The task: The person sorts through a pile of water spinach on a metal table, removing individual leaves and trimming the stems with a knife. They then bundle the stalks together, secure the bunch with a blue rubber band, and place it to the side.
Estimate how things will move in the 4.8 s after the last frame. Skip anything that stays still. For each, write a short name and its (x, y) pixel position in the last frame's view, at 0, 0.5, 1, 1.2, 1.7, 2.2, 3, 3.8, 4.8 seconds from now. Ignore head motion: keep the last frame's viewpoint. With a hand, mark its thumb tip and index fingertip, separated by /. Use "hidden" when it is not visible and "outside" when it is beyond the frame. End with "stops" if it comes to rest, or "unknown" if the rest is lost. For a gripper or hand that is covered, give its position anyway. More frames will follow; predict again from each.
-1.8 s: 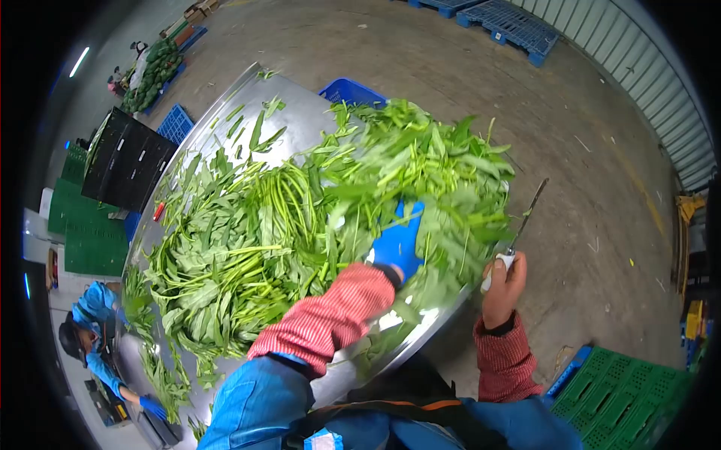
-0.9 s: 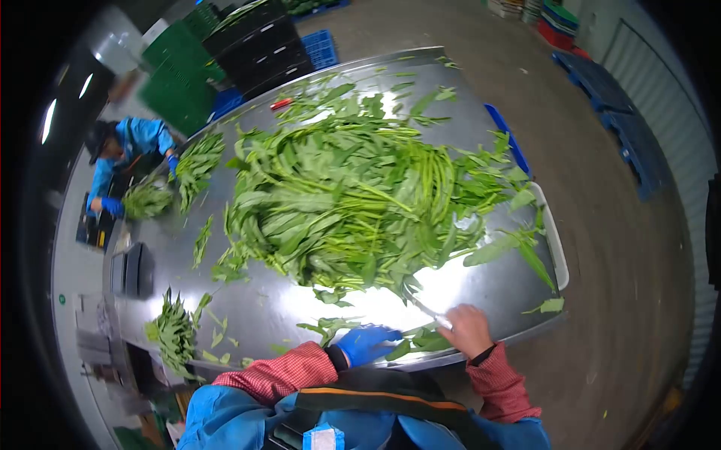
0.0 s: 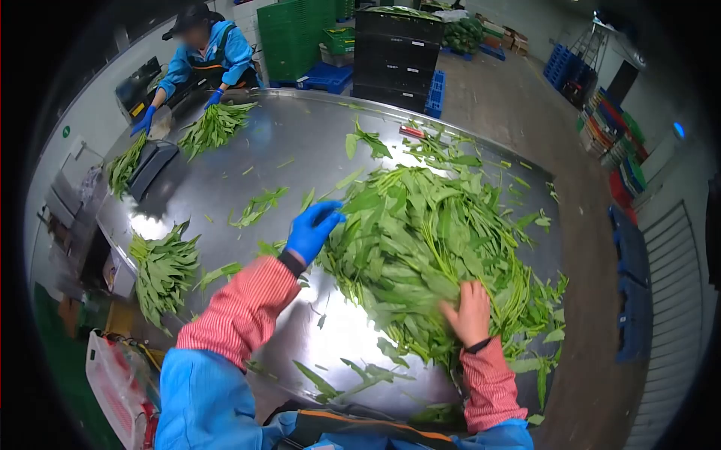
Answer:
white-handled knife: (465, 399) (465, 399) (465, 399) (465, 399) (465, 399) (465, 399) (465, 399) hidden (451, 390)
bunch of water spinach: hidden (387, 213) (363, 210) (368, 208) (348, 204) (306, 223) (342, 325) (248, 293) (296, 328)
left hand: (336, 218)/(338, 206) (420, 191)/(387, 160) (380, 172)/(372, 175) (390, 178)/(372, 167) (359, 168)/(354, 167) (295, 187)/(305, 187) (326, 358)/(311, 303) (296, 312)/(293, 303) (341, 356)/(332, 345)
right hand: (444, 304)/(463, 285) (440, 309)/(458, 283) (440, 306)/(459, 282) (440, 306)/(459, 282) (442, 306)/(458, 282) (442, 306)/(460, 281) (346, 318)/(355, 299) (392, 357)/(397, 346) (446, 404)/(450, 397)

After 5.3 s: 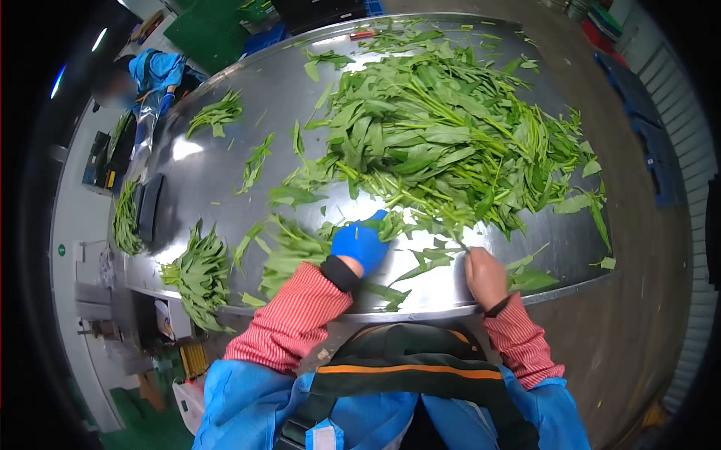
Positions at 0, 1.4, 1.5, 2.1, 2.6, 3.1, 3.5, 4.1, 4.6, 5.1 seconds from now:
white-handled knife: (463, 246) (479, 260) stops
bunch of water spinach: (321, 245) (369, 223) (372, 222) (319, 223) (325, 238) (337, 247) (336, 243) (319, 228) (344, 242) (334, 242)
left hand: (389, 236)/(384, 219) (390, 271)/(345, 220) (369, 256)/(333, 208) (305, 250)/(287, 209) (301, 261)/(292, 222) (313, 271)/(310, 227) (317, 277)/(318, 242) (312, 277)/(308, 240) (326, 271)/(318, 232) (318, 274)/(311, 239)
right hand: (467, 258)/(468, 258) (375, 226)/(363, 211) (409, 208)/(379, 197) (495, 175)/(481, 174) (455, 189)/(453, 182) (474, 198)/(468, 185) (477, 187)/(465, 187) (473, 201)/(463, 198) (399, 226)/(400, 215) (445, 198)/(446, 193)

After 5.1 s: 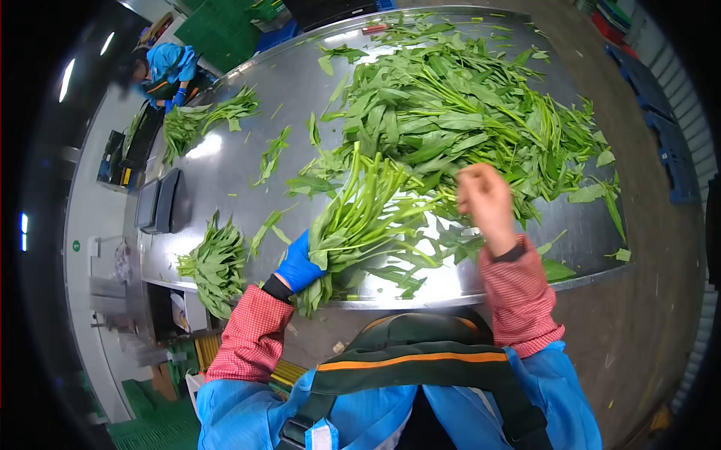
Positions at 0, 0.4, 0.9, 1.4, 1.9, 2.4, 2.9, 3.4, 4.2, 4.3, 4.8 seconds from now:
bunch of water spinach: (349, 227) (367, 227) (364, 243) (358, 253) (349, 242) (359, 239) (327, 234) (393, 247) (306, 195) (308, 219) (323, 218)
left hand: (333, 258)/(327, 224) (348, 251)/(340, 212) (333, 249)/(348, 210) (333, 254)/(340, 221) (328, 267)/(326, 220) (340, 267)/(337, 223) (333, 273)/(329, 239) (373, 285)/(365, 238) (278, 241)/(308, 240) (296, 251)/(323, 252) (334, 290)/(344, 266)
right hand: (459, 181)/(459, 176) (427, 214)/(428, 205) (425, 209)/(423, 197) (395, 210)/(395, 209) (415, 199)/(409, 178) (419, 201)/(416, 194) (438, 228)/(434, 210) (423, 198)/(404, 168) (285, 266)/(282, 265) (305, 281)/(295, 278) (338, 272)/(345, 270)

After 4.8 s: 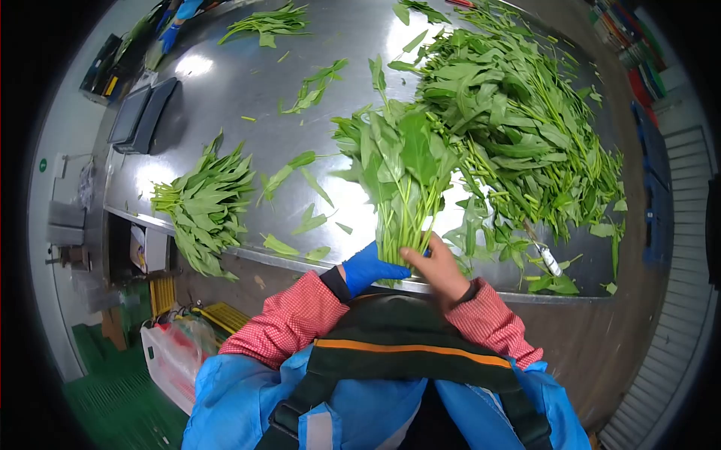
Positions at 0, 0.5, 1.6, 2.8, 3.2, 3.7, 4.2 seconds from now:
bunch of water spinach: (402, 180) (398, 193) (389, 197) (396, 204) (406, 199) (408, 192) (312, 141)
left hand: (404, 270)/(413, 243) (394, 269)/(399, 259) (400, 271)/(410, 249) (401, 278)/(409, 269) (416, 274)/(422, 260) (306, 205)/(323, 180) (225, 171)/(235, 141)
right hand: (409, 249)/(409, 246) (411, 259)/(408, 261) (402, 226)/(413, 229) (410, 266)/(415, 266) (454, 265)/(462, 265) (422, 209)/(410, 213) (417, 201)/(406, 201)

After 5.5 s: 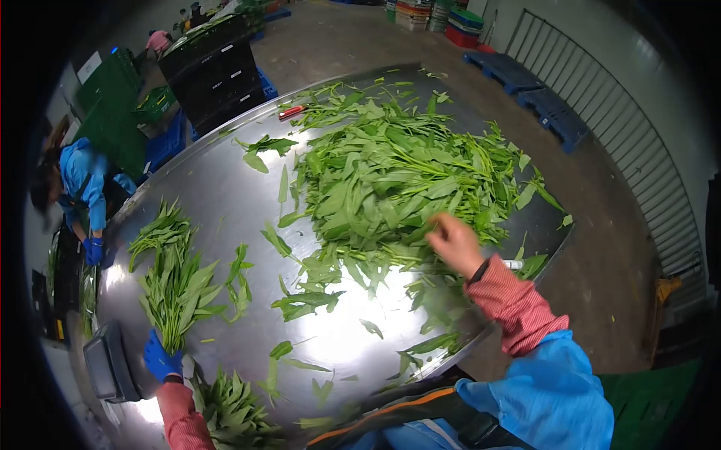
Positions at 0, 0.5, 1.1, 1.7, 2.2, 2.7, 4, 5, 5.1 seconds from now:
bunch of water spinach: (377, 202) (377, 202) (376, 208) (371, 210) (374, 215) (377, 239) (377, 222) (375, 234) (373, 223)
left hand: (179, 357)/(150, 330) (399, 354)/(385, 337) (453, 333)/(442, 319) (459, 312)/(447, 297) (473, 235)/(461, 230) (437, 237)/(453, 233) (434, 233)/(454, 221) (426, 254)/(437, 242) (430, 252)/(443, 240)
right hand: (430, 238)/(433, 223) (463, 215)/(463, 176) (469, 202)/(464, 172) (466, 186)/(462, 171) (468, 206)/(467, 186) (473, 249)/(478, 223) (470, 263)/(482, 230) (469, 261)/(470, 252) (468, 288)/(467, 250)

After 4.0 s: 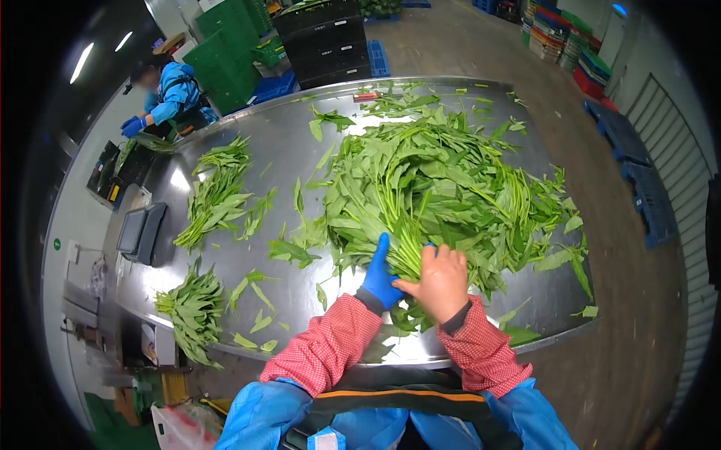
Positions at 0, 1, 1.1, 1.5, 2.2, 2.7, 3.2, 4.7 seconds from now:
white-handled knife: (475, 314) (475, 314) (475, 314) (475, 314) (475, 314) (475, 314) (475, 314) (421, 327)
bunch of water spinach: (394, 219) (388, 229) (389, 218) (346, 222) (325, 274) (312, 300) (280, 304) (337, 311)
left hand: (383, 237)/(418, 238) (371, 253)/(394, 251) (373, 253)/(395, 250) (306, 261)/(344, 245) (315, 327)/(315, 304) (338, 318)/(349, 306) (283, 296)/(290, 287) (368, 298)/(372, 292)
right hand: (402, 283)/(431, 258) (399, 280)/(411, 274) (379, 302)/(403, 267) (354, 319)/(352, 262) (343, 319)/(336, 319) (359, 309)/(366, 310) (357, 244)/(356, 239) (419, 330)/(421, 321)

